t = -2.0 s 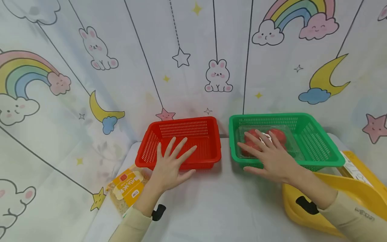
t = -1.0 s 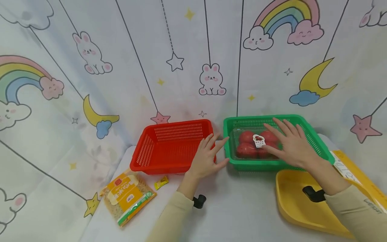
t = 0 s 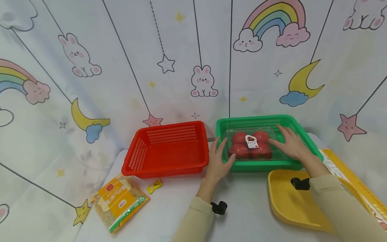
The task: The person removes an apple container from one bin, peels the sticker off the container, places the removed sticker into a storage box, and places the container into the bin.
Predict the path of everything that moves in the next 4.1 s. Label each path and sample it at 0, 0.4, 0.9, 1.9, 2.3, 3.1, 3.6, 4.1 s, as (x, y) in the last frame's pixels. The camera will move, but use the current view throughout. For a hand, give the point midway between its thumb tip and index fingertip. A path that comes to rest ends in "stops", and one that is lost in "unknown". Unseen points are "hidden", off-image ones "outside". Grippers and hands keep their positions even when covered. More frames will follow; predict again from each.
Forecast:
clear plastic container of red fruit: (251, 145) (251, 145) (251, 145) (253, 144) (253, 142) (257, 134) (250, 132) (232, 140)
white fruit label sticker: (252, 141) (252, 141) (252, 141) (252, 140) (251, 138) (256, 129) (250, 127) (232, 135)
left hand: (232, 146) (232, 150) (230, 151) (228, 154) (228, 153) (228, 148) (219, 139) (201, 140)
right hand: (276, 132) (277, 136) (279, 140) (276, 142) (276, 138) (283, 130) (280, 129) (263, 137)

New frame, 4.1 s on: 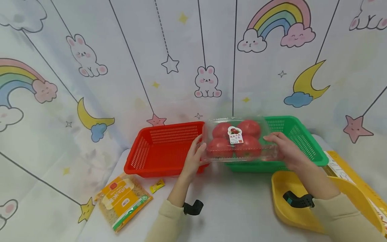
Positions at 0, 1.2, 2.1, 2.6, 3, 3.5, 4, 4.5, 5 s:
clear plastic container of red fruit: (235, 140) (213, 183) (215, 196) stops
white fruit label sticker: (235, 135) (213, 181) (215, 193) (215, 193) (215, 193) (215, 193) (214, 194) (214, 194) (235, 176)
left hand: (205, 140) (181, 179) (186, 190) (184, 187) (191, 185) (193, 188) stops
right hand: (267, 138) (248, 178) (247, 194) (249, 183) (226, 173) (212, 184) (212, 186) (214, 185) (241, 168)

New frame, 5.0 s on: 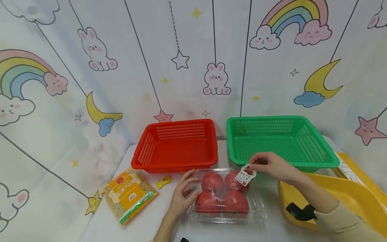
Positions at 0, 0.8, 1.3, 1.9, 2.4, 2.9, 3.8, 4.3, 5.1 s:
clear plastic container of red fruit: (223, 194) (223, 194) (223, 194) (223, 194) (223, 194) (223, 194) (224, 194) (223, 196) (219, 174)
white fruit label sticker: (246, 175) (298, 189) (302, 193) (307, 200) stops
left hand: (200, 187) (201, 187) (200, 187) (201, 187) (200, 187) (196, 182) (195, 185) (192, 187) (186, 165)
right hand: (251, 168) (306, 182) unknown

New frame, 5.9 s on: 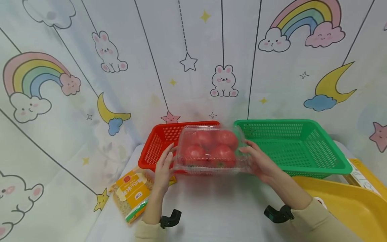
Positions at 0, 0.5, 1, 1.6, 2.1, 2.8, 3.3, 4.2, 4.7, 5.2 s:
clear plastic container of red fruit: (210, 148) (201, 139) (193, 134) (181, 134) (176, 138) (173, 145) (175, 148) stops
left hand: (173, 149) (162, 162) (158, 170) (153, 166) stops
right hand: (244, 144) (232, 134) (220, 129) (205, 127) (199, 133) (195, 143) (195, 146) (201, 139) (206, 132) unknown

